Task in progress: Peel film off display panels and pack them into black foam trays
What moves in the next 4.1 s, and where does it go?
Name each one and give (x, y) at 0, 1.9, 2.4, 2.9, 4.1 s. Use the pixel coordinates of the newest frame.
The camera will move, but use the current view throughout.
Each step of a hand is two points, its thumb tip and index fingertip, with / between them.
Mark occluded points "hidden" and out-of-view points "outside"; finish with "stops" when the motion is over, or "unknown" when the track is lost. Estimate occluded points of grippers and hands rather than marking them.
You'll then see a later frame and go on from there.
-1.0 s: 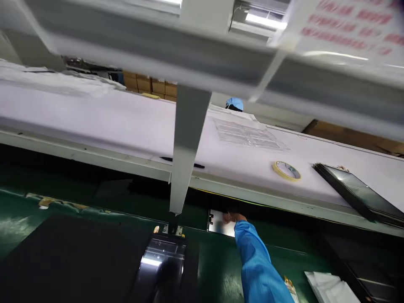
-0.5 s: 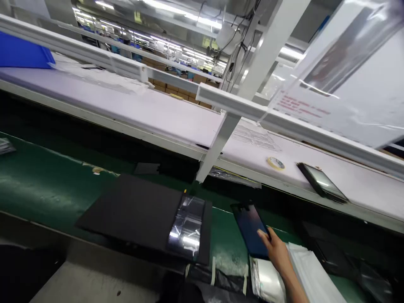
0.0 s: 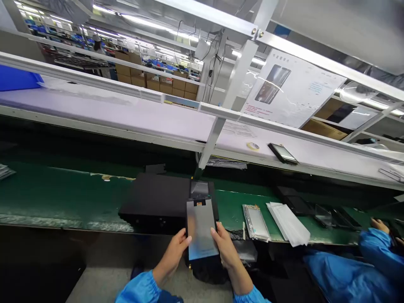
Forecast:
silver-backed display panel: (202, 229) (201, 198) stops
silver-backed display panel: (155, 168) (155, 168) (144, 165) (130, 161) (173, 196)
left hand: (193, 235)/(197, 228) (168, 167)/(167, 166) unknown

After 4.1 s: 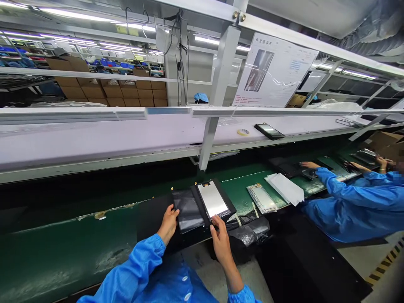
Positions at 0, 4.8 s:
right hand: (212, 226)/(211, 218) (29, 203)/(12, 213)

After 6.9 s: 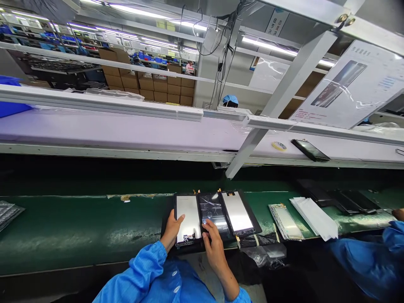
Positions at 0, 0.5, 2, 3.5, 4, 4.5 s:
left hand: (186, 213)/(181, 209) (182, 219)/(174, 206) unknown

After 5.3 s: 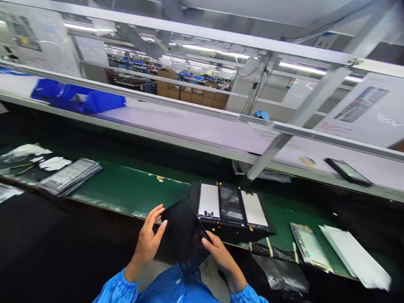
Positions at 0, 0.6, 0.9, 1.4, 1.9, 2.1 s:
silver-backed display panel: (186, 235) (280, 211) (288, 213) (272, 199) (267, 200) (261, 199)
left hand: (164, 221)/(165, 211) (220, 215)/(217, 209) (219, 204)/(228, 218) (234, 206)/(228, 202) stops
right hand: (203, 240)/(195, 237) (249, 229)/(242, 222) (255, 234)/(250, 227) (259, 223)/(257, 213) (246, 227)/(241, 219) (241, 230)/(235, 222)

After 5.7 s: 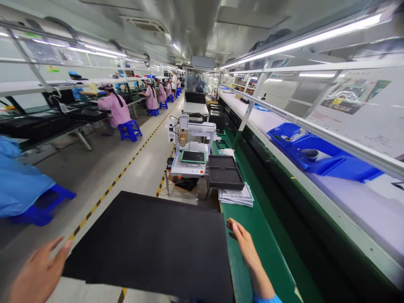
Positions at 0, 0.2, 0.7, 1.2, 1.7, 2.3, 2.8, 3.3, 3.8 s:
black foam tray: (155, 242) (153, 242) (178, 299) hidden hidden hidden hidden hidden hidden
right hand: (233, 225)/(227, 220) (222, 262)/(221, 246) unknown

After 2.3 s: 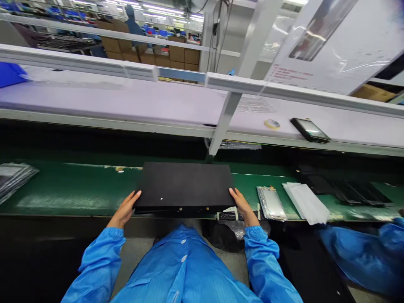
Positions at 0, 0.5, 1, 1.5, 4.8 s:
black foam tray: (185, 185) (189, 183) (189, 182) (188, 181) (194, 187)
left hand: (141, 190)/(142, 188) (146, 210)/(137, 185) (145, 204)/(138, 181) (141, 192)/(141, 181) (146, 219)/(149, 221)

